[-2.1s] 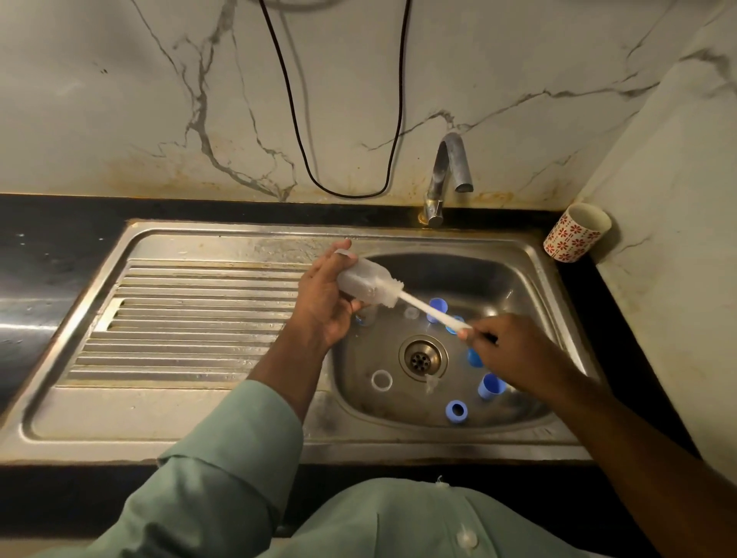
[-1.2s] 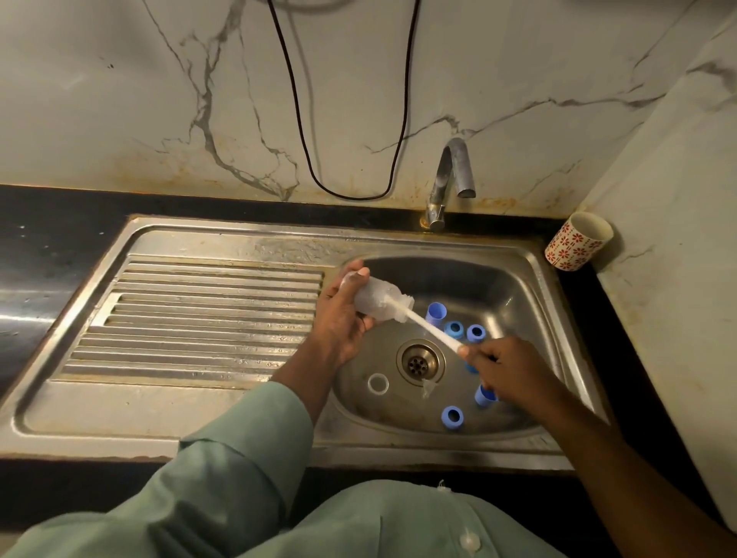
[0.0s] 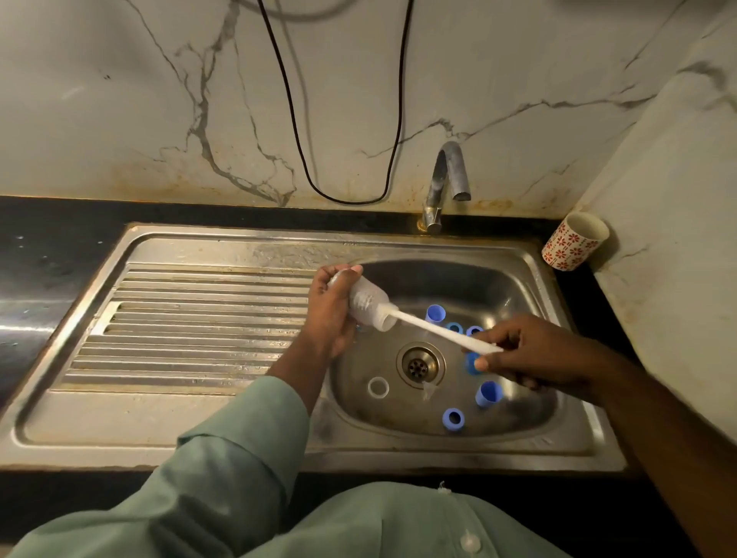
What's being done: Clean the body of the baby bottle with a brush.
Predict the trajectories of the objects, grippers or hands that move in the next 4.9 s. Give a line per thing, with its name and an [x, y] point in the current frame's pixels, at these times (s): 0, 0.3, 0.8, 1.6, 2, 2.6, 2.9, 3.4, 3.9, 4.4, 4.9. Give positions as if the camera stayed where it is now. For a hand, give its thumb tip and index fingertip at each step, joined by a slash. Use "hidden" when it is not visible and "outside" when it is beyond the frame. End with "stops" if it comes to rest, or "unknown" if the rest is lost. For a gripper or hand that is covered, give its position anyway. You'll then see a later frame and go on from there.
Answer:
clear plastic baby bottle: [365, 299] [355, 303] [344, 289] [316, 291] [306, 269] [318, 274] [294, 277] [279, 262] [266, 278] [264, 256] [274, 251]
white and grey bottle brush: [481, 346] [481, 331] [473, 330] [460, 270] [413, 349] [462, 238] [412, 342] [392, 341] [354, 324] [346, 319] [349, 315]
left hand: [361, 273]/[350, 271] [347, 273]/[332, 275] [332, 264]/[329, 275] [305, 269]/[319, 280] [279, 244]/[290, 247] [298, 256]/[310, 260] [270, 253]/[270, 260] [250, 243]/[280, 261] [240, 265]/[255, 271] [239, 249]/[255, 257] [249, 250]/[246, 243]
right hand: [471, 367]/[465, 354] [477, 341]/[505, 344] [476, 344]/[503, 347] [474, 275]/[474, 255] [413, 366]/[420, 382] [482, 234]/[483, 229] [427, 336]/[428, 366] [400, 344]/[413, 371] [353, 322]/[383, 345] [346, 324]/[369, 348] [344, 323]/[366, 344]

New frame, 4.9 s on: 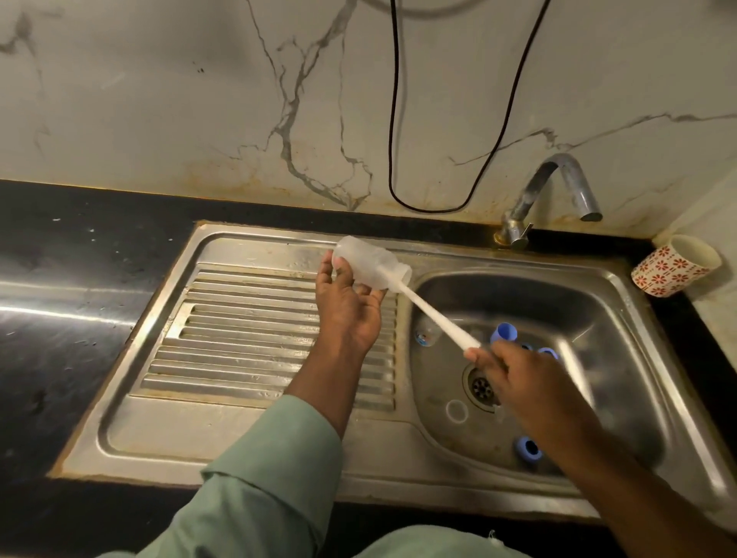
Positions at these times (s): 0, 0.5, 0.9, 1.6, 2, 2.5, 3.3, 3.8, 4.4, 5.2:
clear plastic baby bottle: [371, 263] [372, 276] [368, 286] [352, 290] [361, 281] [375, 276] [366, 281] [360, 287] [357, 286] [352, 275]
white and grey bottle brush: [470, 343] [486, 347] [481, 367] [465, 375] [478, 370] [486, 371] [477, 382] [506, 355] [496, 363] [502, 342]
left hand: [349, 262]/[339, 253] [349, 270]/[345, 260] [349, 280]/[345, 272] [301, 256]/[357, 264] [321, 254]/[331, 275] [334, 236]/[355, 261] [354, 241]/[355, 249] [345, 244]/[343, 258] [333, 243]/[322, 249] [329, 231]/[306, 223]
right hand: [469, 352]/[488, 376] [490, 357]/[504, 376] [484, 390]/[499, 401] [473, 401]/[481, 408] [484, 391]/[480, 374] [492, 394]/[492, 366] [486, 404]/[497, 407] [536, 363]/[529, 347] [505, 373]/[501, 363] [511, 363]/[530, 352]

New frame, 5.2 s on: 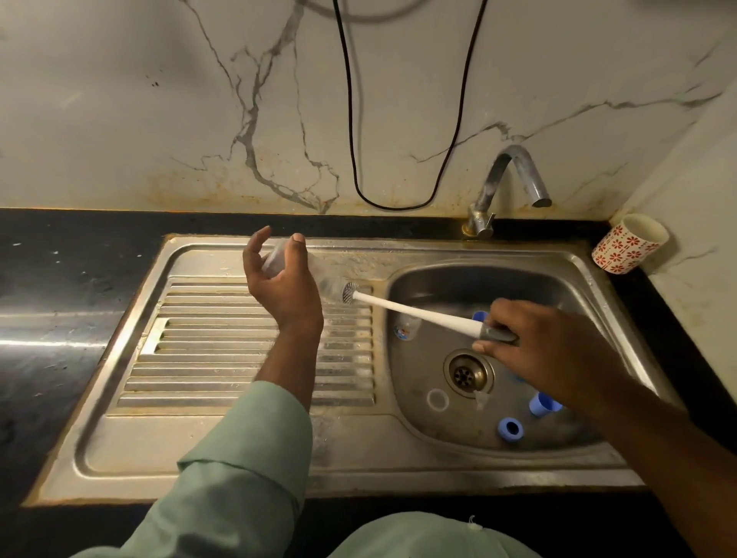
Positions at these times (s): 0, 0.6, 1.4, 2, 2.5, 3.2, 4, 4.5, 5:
clear plastic baby bottle: [319, 275] [322, 268] [374, 275] [399, 296] [399, 296] [386, 291] [380, 292] [385, 298] [381, 286]
white and grey bottle brush: [465, 327] [472, 332] [523, 361] [557, 355] [565, 348] [545, 361] [550, 340] [554, 334] [528, 337]
left hand: [293, 234]/[269, 228] [303, 228]/[275, 216] [366, 241]/[319, 240] [391, 263]/[342, 267] [390, 264]/[349, 272] [379, 258]/[364, 274] [365, 259]/[331, 271] [372, 259]/[330, 269] [371, 248]/[357, 260]
right hand: [475, 346]/[491, 334] [481, 357]/[498, 346] [515, 376]/[523, 354] [561, 372]/[564, 350] [574, 352]/[568, 344] [551, 361]/[546, 376] [544, 362]/[549, 335] [549, 350]/[554, 331] [529, 353]/[524, 334]

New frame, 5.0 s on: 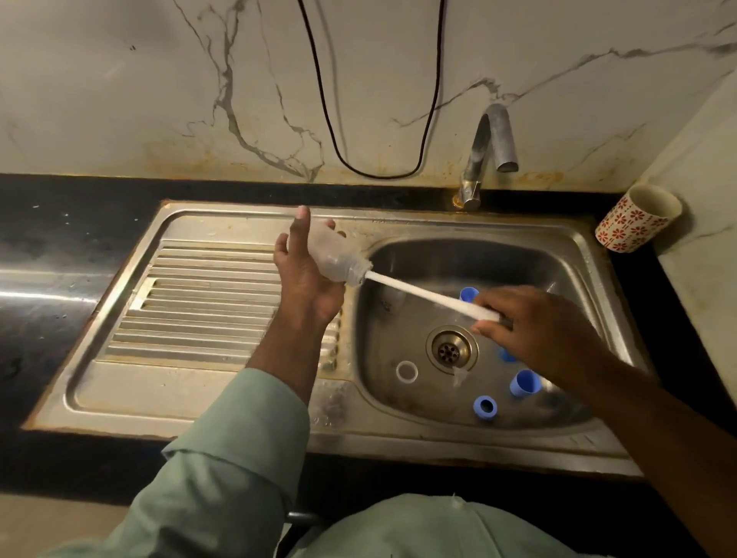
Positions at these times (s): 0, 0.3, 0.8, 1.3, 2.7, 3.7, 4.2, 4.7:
clear plastic baby bottle: [333, 253] [323, 256] [311, 239] [323, 240] [360, 243] [389, 308] [395, 256] [404, 263]
white and grey bottle brush: [479, 312] [453, 323] [457, 286] [441, 309] [489, 317] [527, 323] [513, 339] [494, 321]
left hand: [312, 212]/[316, 227] [305, 219]/[285, 231] [288, 205]/[266, 217] [309, 202]/[285, 207] [349, 206]/[323, 211] [365, 335]/[400, 295] [413, 277]/[386, 232] [416, 277]/[395, 237]
right hand: [478, 328]/[476, 309] [451, 336]/[456, 344] [445, 292]/[448, 288] [435, 313]/[442, 325] [487, 307]/[488, 344] [519, 332]/[526, 320] [520, 353]/[499, 304] [508, 343]/[489, 286]

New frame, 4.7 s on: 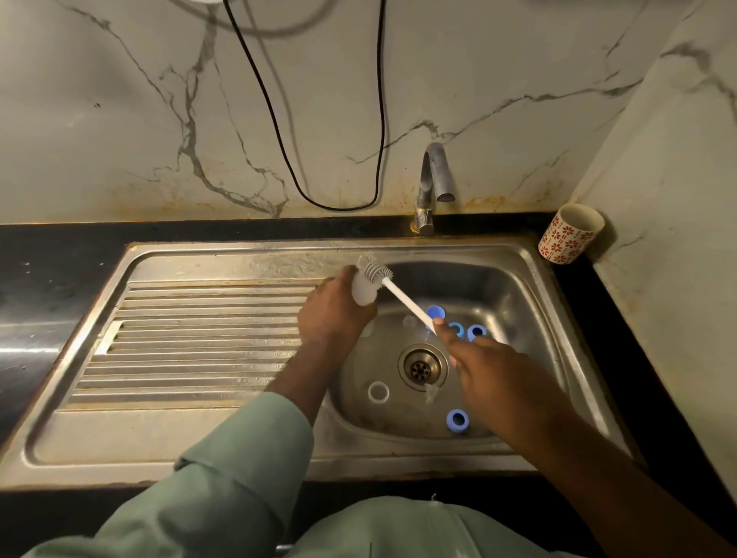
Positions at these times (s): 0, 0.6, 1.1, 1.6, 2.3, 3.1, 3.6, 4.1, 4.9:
clear plastic baby bottle: [364, 288] [385, 303] [374, 313] [361, 312] [362, 300] [355, 300] [336, 295] [351, 290] [360, 278]
white and grey bottle brush: [442, 334] [445, 334] [438, 341] [440, 352] [446, 347] [458, 373] [436, 377] [450, 368] [451, 343]
left hand: [376, 299]/[354, 264] [382, 318]/[369, 277] [374, 328]/[359, 292] [376, 322]/[351, 292] [385, 299]/[344, 286] [385, 308]/[361, 279] [362, 307]/[344, 281] [377, 303]/[346, 275] [385, 288]/[349, 267]
right hand: [457, 353]/[436, 302] [464, 360]/[435, 309] [459, 362]/[427, 321] [462, 371]/[429, 324] [451, 363]/[434, 317] [449, 361]/[432, 332] [424, 363]/[407, 336] [439, 354]/[421, 327] [443, 331]/[421, 311]

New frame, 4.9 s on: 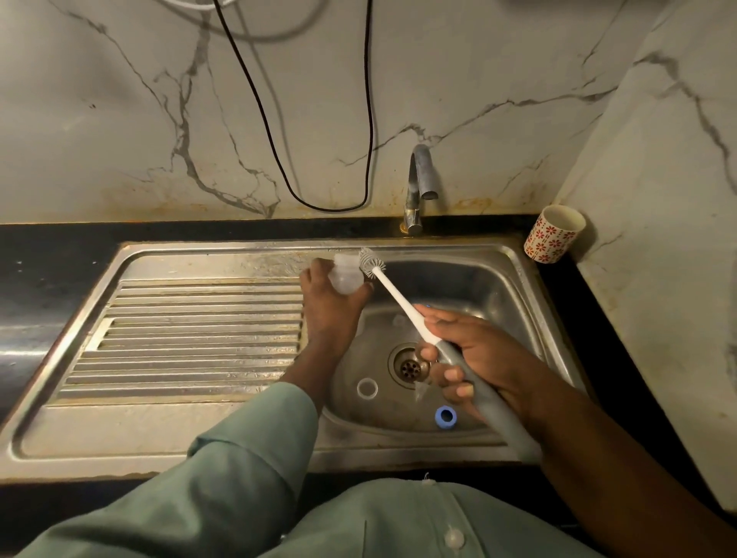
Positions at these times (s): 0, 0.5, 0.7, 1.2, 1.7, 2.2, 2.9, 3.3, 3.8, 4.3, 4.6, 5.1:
clear plastic baby bottle: [347, 274] [361, 283] [345, 281] [347, 273] [359, 268] [347, 268] [340, 285] [351, 290] [351, 286] [373, 299] [370, 300] [352, 300]
white and grey bottle brush: [431, 333] [411, 349] [440, 344] [437, 347] [448, 329] [441, 322] [445, 335] [437, 339] [449, 341] [442, 343] [440, 339] [415, 360]
left hand: [371, 284]/[336, 263] [375, 293]/[352, 275] [364, 287]/[336, 264] [371, 278]/[354, 261] [378, 276]/[348, 249] [371, 257]/[333, 238] [361, 269]/[334, 261] [340, 260]/[344, 251] [371, 251]/[339, 247] [349, 260]/[354, 260] [336, 260]/[353, 265] [328, 251]/[354, 274]
right hand: [423, 320]/[402, 302] [401, 334]/[381, 312] [428, 330]/[409, 304] [427, 331]/[408, 308] [437, 312]/[415, 293] [428, 303]/[409, 301] [437, 315]/[412, 316] [429, 323]/[406, 309] [439, 326]/[417, 303] [433, 324]/[416, 308] [432, 323]/[413, 299] [411, 362]/[392, 325]

